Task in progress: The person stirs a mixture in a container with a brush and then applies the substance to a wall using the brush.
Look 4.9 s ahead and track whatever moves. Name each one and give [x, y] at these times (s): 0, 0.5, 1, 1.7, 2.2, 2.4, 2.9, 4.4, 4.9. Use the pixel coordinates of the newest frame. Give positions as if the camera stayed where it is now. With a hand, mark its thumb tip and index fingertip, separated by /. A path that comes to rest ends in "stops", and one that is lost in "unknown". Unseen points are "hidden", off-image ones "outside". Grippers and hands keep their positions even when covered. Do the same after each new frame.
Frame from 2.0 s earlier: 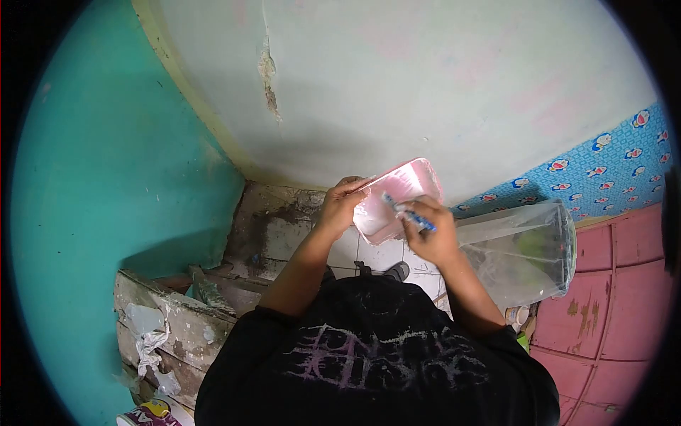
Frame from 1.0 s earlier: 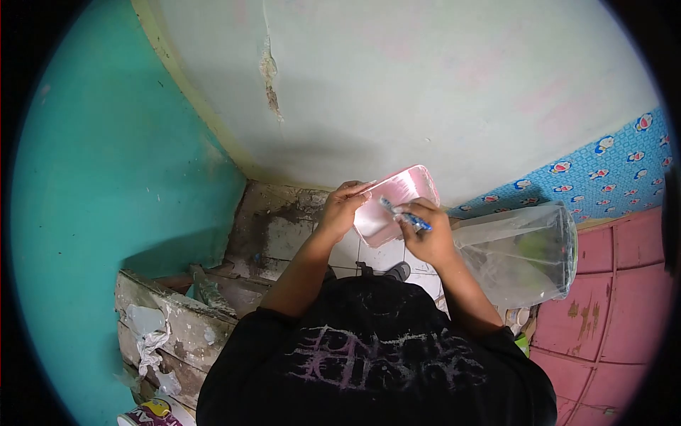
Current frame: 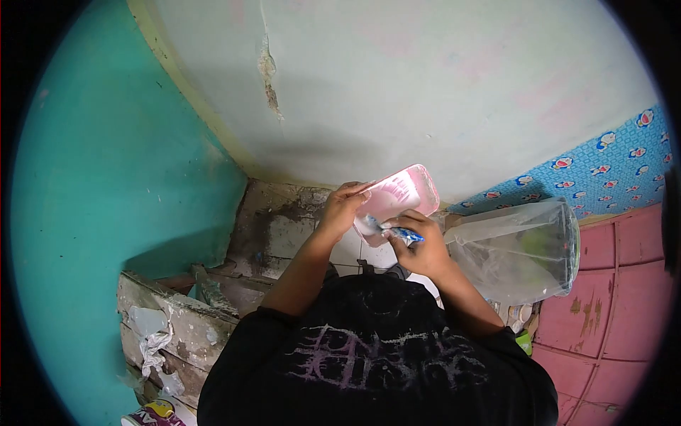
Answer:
pink plastic tray: [395, 204] [397, 204] [404, 210] [396, 213] [392, 211] [394, 211] [396, 212] [404, 218] [398, 210]
blue-handled paintbrush: [393, 230] [419, 205] [394, 233] [390, 239] [414, 214] [406, 216] [397, 229] [411, 231] [409, 229]
left hand: [368, 194]/[373, 186] [370, 194]/[377, 185] [376, 197]/[383, 189] [368, 203]/[377, 194] [366, 203]/[373, 194] [367, 201]/[374, 191] [368, 203]/[375, 194] [375, 209]/[383, 199] [366, 206]/[372, 193]
right hand: [391, 237]/[389, 226] [419, 211]/[415, 198] [397, 239]/[393, 228] [391, 248]/[387, 235] [411, 217]/[411, 208] [406, 223]/[402, 212] [396, 232]/[393, 223] [412, 239]/[406, 222] [414, 234]/[410, 222]

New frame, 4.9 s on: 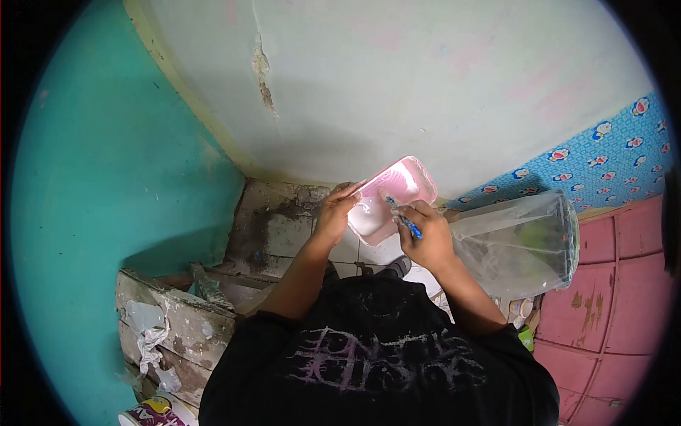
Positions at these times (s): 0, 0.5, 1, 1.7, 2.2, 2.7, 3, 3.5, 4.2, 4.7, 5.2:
blue-handled paintbrush: [401, 217] [393, 205] [376, 218] [374, 222] [357, 236] [368, 233] [410, 190] [405, 200] [383, 224] [396, 218] [399, 221]
right hand: [406, 223]/[402, 210] [393, 209]/[389, 194] [378, 225]/[371, 206] [377, 230]/[372, 217] [364, 245]/[351, 228] [376, 239]/[364, 227] [410, 196]/[407, 181] [404, 210]/[398, 195] [381, 225]/[383, 217] [394, 223]/[393, 214] [397, 222]/[397, 214]

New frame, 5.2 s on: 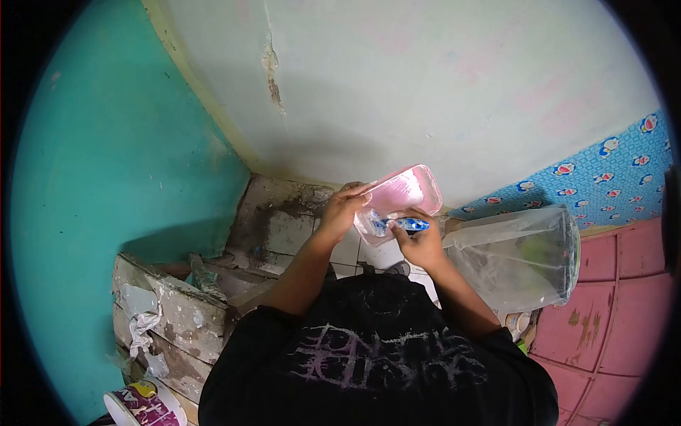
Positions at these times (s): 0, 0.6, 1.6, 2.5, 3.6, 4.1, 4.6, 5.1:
pink plastic tray: [396, 203] [450, 204] [495, 203] [491, 204] [475, 210] [470, 212] [452, 213] [440, 208]
blue-handled paintbrush: [396, 224] [448, 231] [508, 210] [513, 219] [501, 214] [507, 222] [480, 213] [490, 199]
left hand: [368, 196]/[374, 185] [428, 196]/[431, 188] [480, 203]/[478, 191] [477, 204]/[475, 194] [457, 210]/[457, 200] [452, 217]/[448, 204] [433, 223]/[426, 210] [420, 214]/[413, 199]
right hand: [394, 225]/[395, 217] [449, 237]/[447, 226] [509, 210]/[505, 205] [514, 223]/[513, 215] [500, 219]/[498, 211] [506, 227]/[505, 219] [497, 211]/[489, 207] [495, 197]/[489, 192]

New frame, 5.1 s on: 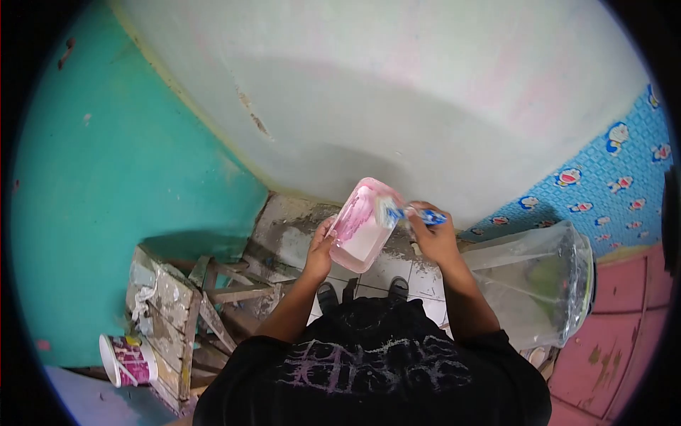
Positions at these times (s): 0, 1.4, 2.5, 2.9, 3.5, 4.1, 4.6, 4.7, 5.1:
pink plastic tray: [364, 225] [291, 233] [298, 234] [303, 236] [303, 233] [304, 225] [305, 229] [305, 225] [305, 230]
blue-handled paintbrush: [405, 214] [279, 221] [294, 222] [299, 244] [299, 247] [283, 255] [289, 253] [289, 239] [291, 260]
left hand: [334, 230]/[337, 216] [270, 241]/[274, 226] [277, 245]/[281, 230] [282, 246]/[284, 232] stops
right hand: [410, 211]/[408, 206] [278, 228]/[281, 215] [291, 230]/[298, 221] [291, 242]/[305, 239] [291, 248]/[302, 243] [283, 260]/[285, 247] [288, 260]/[291, 248] [287, 246]/[290, 233] [292, 264]/[292, 252]

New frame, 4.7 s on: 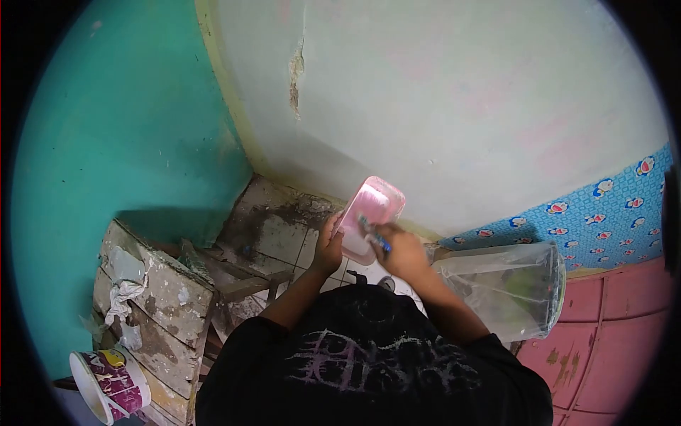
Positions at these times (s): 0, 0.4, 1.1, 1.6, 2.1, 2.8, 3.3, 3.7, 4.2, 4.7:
blue-handled paintbrush: [375, 234] [365, 257] [367, 242] [373, 236] [371, 240] [382, 226] [382, 224] [391, 211] [400, 219] [391, 228]
right hand: [373, 242]/[374, 228] [368, 261]/[366, 249] [367, 252]/[366, 237] [374, 245]/[371, 230] [373, 250]/[371, 235] [380, 234]/[381, 219] [382, 235]/[381, 218] [388, 220]/[389, 206] [396, 220]/[400, 209] [390, 227]/[393, 222]

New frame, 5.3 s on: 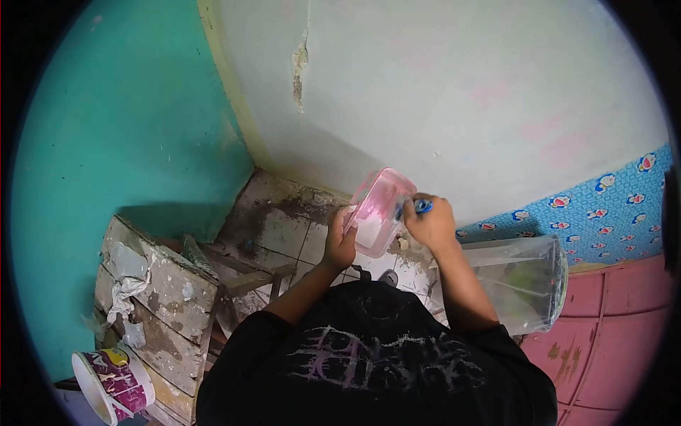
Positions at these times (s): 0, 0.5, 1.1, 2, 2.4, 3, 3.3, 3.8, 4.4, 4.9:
blue-handled paintbrush: [410, 208] [407, 212] [410, 198] [397, 207] [402, 214] [415, 212] [392, 234] [382, 228] [371, 236] [387, 224]
left hand: [353, 225]/[352, 210] [356, 223]/[355, 206] [352, 215]/[353, 199] [355, 214]/[355, 201] [358, 213]/[359, 199] [361, 215]/[363, 200] [355, 219]/[358, 205] [351, 224]/[355, 211] [350, 214]/[354, 202] [359, 207]/[363, 196]
right hand: [406, 203]/[410, 202] [406, 208]/[409, 207] [407, 202]/[411, 190] [396, 214]/[396, 197] [401, 221]/[403, 207] [412, 219]/[415, 206] [393, 239]/[393, 221] [385, 236]/[379, 218] [375, 241]/[370, 223] [389, 233]/[387, 218]

